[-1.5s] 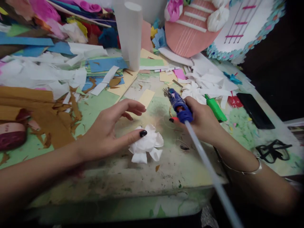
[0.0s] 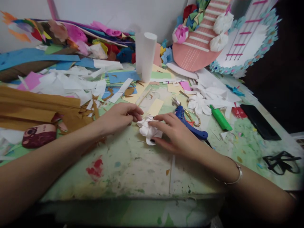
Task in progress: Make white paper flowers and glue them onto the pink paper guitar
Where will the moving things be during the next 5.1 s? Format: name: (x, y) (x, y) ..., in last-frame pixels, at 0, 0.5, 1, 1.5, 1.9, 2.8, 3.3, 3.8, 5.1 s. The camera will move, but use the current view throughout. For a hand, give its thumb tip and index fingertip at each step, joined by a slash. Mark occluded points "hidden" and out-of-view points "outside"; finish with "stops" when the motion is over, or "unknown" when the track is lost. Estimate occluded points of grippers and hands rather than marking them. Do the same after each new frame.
blue hot glue gun: (184, 118) (184, 118) (184, 118) (184, 118) (184, 118) (184, 118) (184, 118) (179, 121) (191, 126)
white paper flower: (149, 129) (150, 129) (149, 129) (150, 129) (150, 128) (151, 129) (151, 128) (152, 128) (153, 138)
left hand: (132, 119)/(142, 116) (137, 124)/(144, 118) (140, 125)/(145, 120) (144, 123)/(147, 118) (141, 123)/(149, 110) (141, 122)/(150, 125) (140, 115)/(148, 116) (149, 126)/(151, 113) (147, 125)/(151, 127)
right hand: (155, 138)/(149, 126) (156, 135)/(150, 127) (157, 135)/(150, 126) (156, 136)/(149, 125) (157, 135)/(150, 125) (161, 129)/(158, 123) (177, 117)/(169, 115) (185, 133)/(188, 126) (184, 137)/(195, 140)

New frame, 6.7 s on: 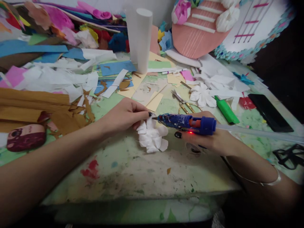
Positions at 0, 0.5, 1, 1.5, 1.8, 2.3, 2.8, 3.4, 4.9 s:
blue hot glue gun: (188, 124) (191, 121) (190, 124) (188, 110) (185, 112) (186, 113) stops
left hand: (150, 116)/(145, 126) (151, 117)/(150, 125) (149, 116)/(150, 124) (150, 116)/(153, 121) (151, 135)/(155, 122) (150, 137)/(153, 127) (150, 137)/(154, 124) (149, 137)/(157, 130) (145, 140)/(157, 134)
right hand: (177, 137)/(187, 137) (178, 135)/(190, 136) (180, 137)/(190, 134) (184, 124)/(191, 116) (186, 125)/(192, 115) (191, 123)/(189, 118) (170, 150)/(157, 141) (170, 149)/(159, 139) (194, 133)/(179, 131)

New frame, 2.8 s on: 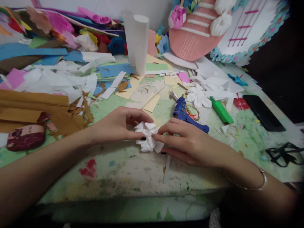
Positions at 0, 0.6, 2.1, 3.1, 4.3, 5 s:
blue hot glue gun: (182, 113) (182, 113) (182, 113) (182, 113) (218, 82) (207, 97)
white paper flower: (149, 137) (150, 138) (150, 137) (152, 138) (156, 142) (159, 139)
left hand: (147, 136)/(151, 124) (146, 136)/(154, 130) (141, 139)/(153, 134) (142, 149)/(167, 130) (149, 150)/(162, 136) (158, 140)/(149, 130)
right hand: (165, 148)/(153, 140) (165, 148)/(155, 138) (187, 132)/(173, 129) (194, 125)/(193, 123) (205, 100)/(208, 95) (192, 112)/(195, 110)

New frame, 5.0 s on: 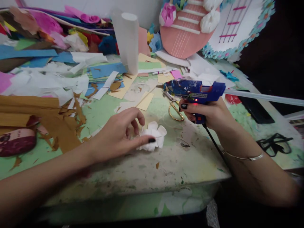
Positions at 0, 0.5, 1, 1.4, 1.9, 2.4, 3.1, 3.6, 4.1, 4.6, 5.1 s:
blue hot glue gun: (196, 93) (200, 93) (188, 104) (180, 111) (177, 115) (178, 114) (179, 113) (187, 105) (173, 106) (172, 106) (178, 103)
white paper flower: (152, 136) (150, 139) (150, 125) (149, 127) (149, 126) (151, 126) stops
left hand: (150, 137)/(142, 128) (154, 125)/(154, 126) (146, 117)/(144, 115) (146, 117)/(148, 116) (145, 111)/(147, 113) (147, 110)/(149, 113) (147, 109)/(150, 115) (152, 119)/(149, 112) (153, 127)/(153, 114) (149, 128)/(155, 120) (147, 123)/(152, 121)

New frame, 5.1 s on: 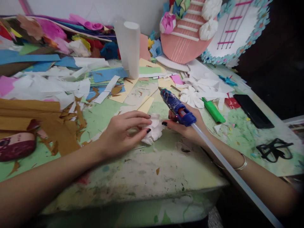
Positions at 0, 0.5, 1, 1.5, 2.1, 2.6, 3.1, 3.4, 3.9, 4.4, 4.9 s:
blue hot glue gun: (178, 108) (184, 107) (181, 116) (180, 119) (187, 112) (171, 110) (173, 111) (172, 112) (177, 110) (179, 109) (176, 111)
white paper flower: (152, 129) (149, 129) (150, 129) (151, 131) (151, 130) (152, 133) (152, 134) stops
left hand: (147, 128)/(153, 126) (140, 117)/(141, 114) (146, 117)/(147, 119) (147, 116)/(148, 118) (148, 116)/(147, 117) (151, 129)/(149, 116) (151, 130)/(154, 121) (150, 131)/(155, 127) (150, 140)/(156, 121) (149, 148)/(160, 126) (149, 145)/(155, 126)
right hand: (165, 123)/(174, 117) (171, 117)/(180, 118) (172, 127)/(176, 121) (171, 129)/(176, 125) (173, 120)/(183, 118) (157, 127)/(164, 121) (158, 129)/(164, 122) (158, 129)/(164, 122) (162, 124)/(169, 119) (166, 122)/(169, 116) (162, 125)/(163, 118)

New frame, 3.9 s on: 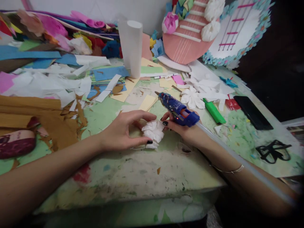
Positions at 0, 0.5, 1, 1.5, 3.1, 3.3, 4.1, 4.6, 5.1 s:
blue hot glue gun: (179, 110) (181, 109) (178, 111) (173, 115) hidden (191, 117) (190, 118) (194, 116) (211, 102)
left hand: (151, 140)/(158, 120) (150, 147)/(162, 126) (150, 144)/(157, 126) (151, 144)/(155, 124) (150, 135)/(155, 120) (150, 135)/(155, 121) (149, 135)/(154, 120) (148, 136)/(155, 124) (148, 138)/(156, 123)
right hand: (164, 124)/(170, 119) (167, 122)/(171, 116) (163, 124)/(164, 118) (160, 132)/(163, 124) unknown

